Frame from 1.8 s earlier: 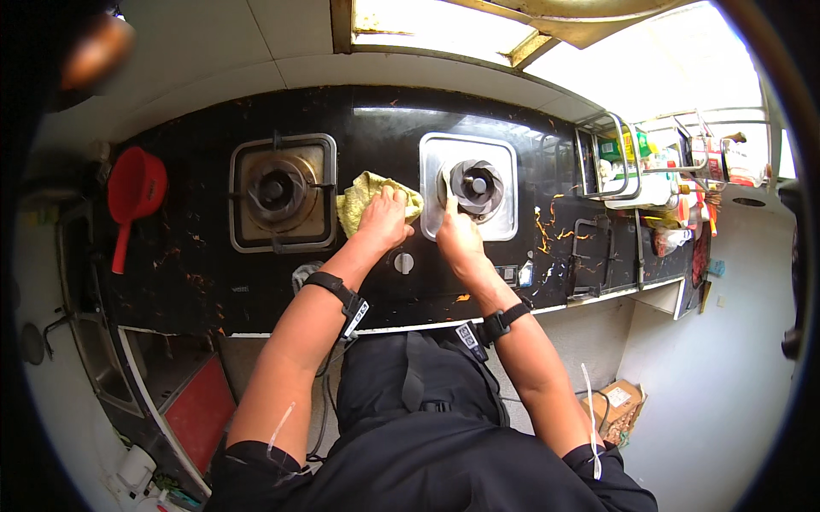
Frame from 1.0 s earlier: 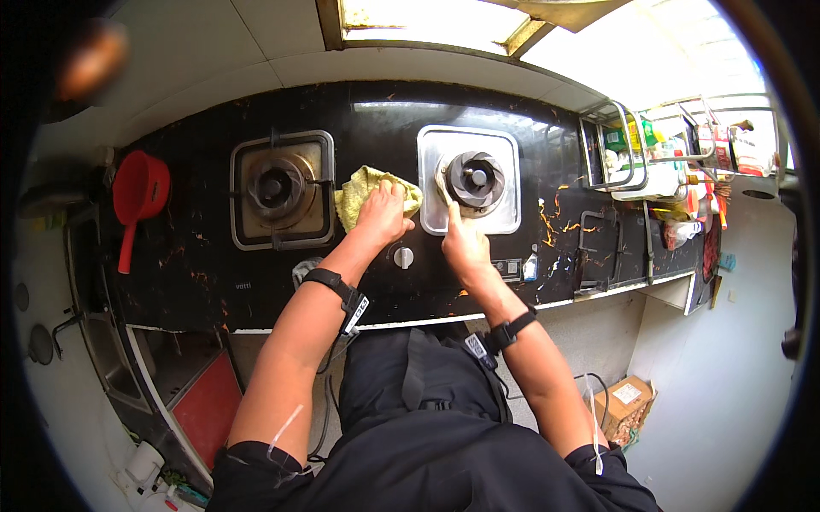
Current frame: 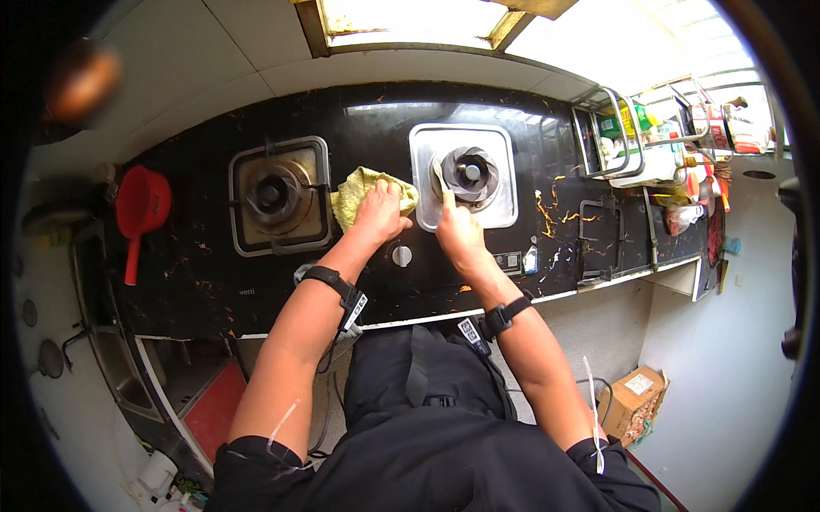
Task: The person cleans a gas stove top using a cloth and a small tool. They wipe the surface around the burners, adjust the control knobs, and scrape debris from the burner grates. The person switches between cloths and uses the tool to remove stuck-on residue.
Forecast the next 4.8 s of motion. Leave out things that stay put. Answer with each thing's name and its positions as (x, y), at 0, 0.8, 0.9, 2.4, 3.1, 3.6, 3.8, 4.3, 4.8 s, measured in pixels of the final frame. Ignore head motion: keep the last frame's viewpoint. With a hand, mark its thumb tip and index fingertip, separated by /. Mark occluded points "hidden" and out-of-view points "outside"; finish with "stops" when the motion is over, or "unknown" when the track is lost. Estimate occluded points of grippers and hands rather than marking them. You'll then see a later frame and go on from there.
yellow-green cloth: (366, 193) (364, 193) (364, 193) (401, 195) (392, 174) (393, 167) (394, 195) (388, 163) (398, 141)
small wooden-handled brush: (442, 182) (448, 204) (449, 205) (524, 249) (540, 237) stops
left hand: (407, 223)/(392, 193) (407, 222)/(392, 194) (406, 222)/(392, 194) (408, 186)/(398, 181) (415, 180)/(402, 166) (414, 169)/(401, 157) (416, 199)/(401, 184) (411, 171)/(391, 150) (418, 153)/(403, 140)
right hand: (448, 219)/(451, 201) (470, 240)/(464, 221) (476, 240)/(468, 221) (532, 278)/(534, 261) (536, 262)/(544, 250) (534, 264)/(540, 257) stops

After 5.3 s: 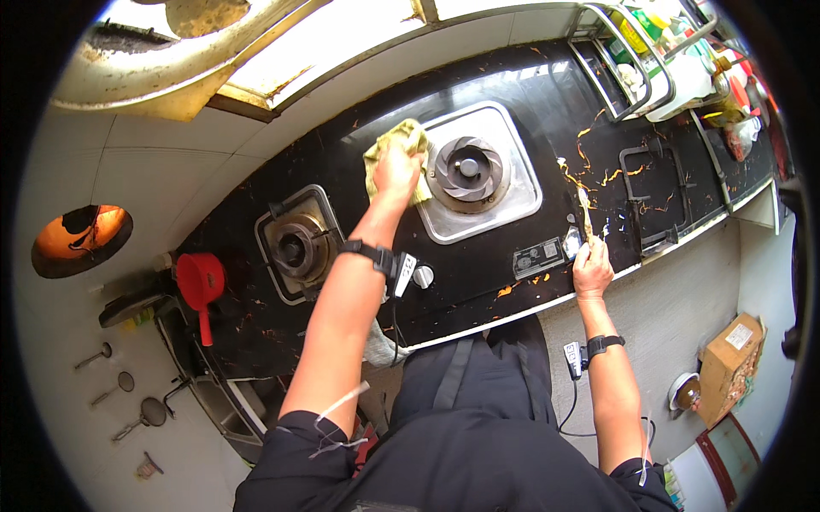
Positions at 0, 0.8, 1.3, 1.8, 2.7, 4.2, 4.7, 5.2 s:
yellow-green cloth: (398, 154) (404, 140) (413, 194) (412, 188) (401, 183) (410, 146) (430, 127) (489, 121)
small wooden-handled brush: (586, 214) (586, 216) (584, 215) (589, 213) (590, 212) (578, 220) (573, 219) (570, 220)
left hand: (425, 156)/(404, 147) (432, 148)/(411, 136) (426, 185)/(415, 179) (435, 184)/(416, 174) (416, 175)/(399, 170) (431, 152)/(427, 134) (441, 139)/(437, 127) (489, 142)/(492, 128)

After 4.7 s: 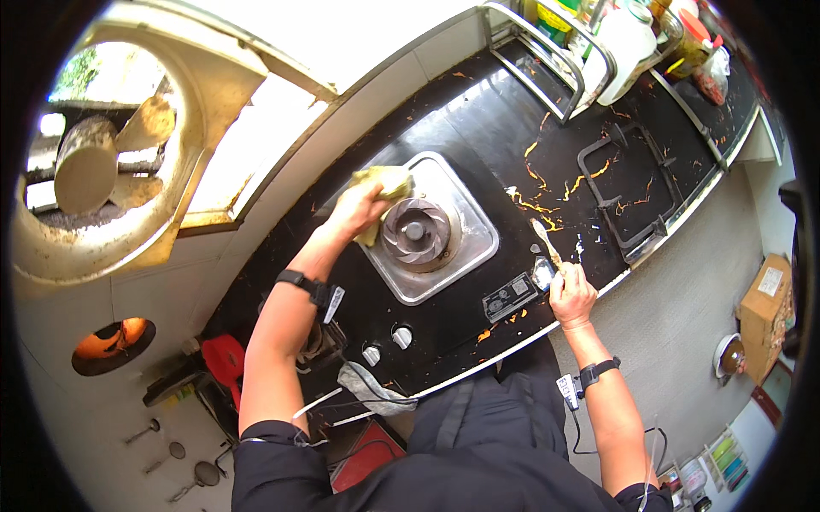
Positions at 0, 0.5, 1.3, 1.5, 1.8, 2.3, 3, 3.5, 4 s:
yellow-green cloth: (379, 192) (432, 168) (390, 174) (369, 196) (362, 249) (385, 285) (396, 277) (392, 275) (428, 283)
small wooden-handled brush: (546, 242) (542, 244) (545, 244) (543, 243) (543, 242) (537, 239) (532, 264) stops
left hand: (392, 200)/(387, 189) (437, 191)/(438, 174) (402, 186)/(399, 175) (380, 202)/(375, 191) (371, 233)/(362, 224) (383, 275)/(382, 271) (377, 259)/(380, 263) (369, 252)/(370, 261) (401, 271)/(404, 274)

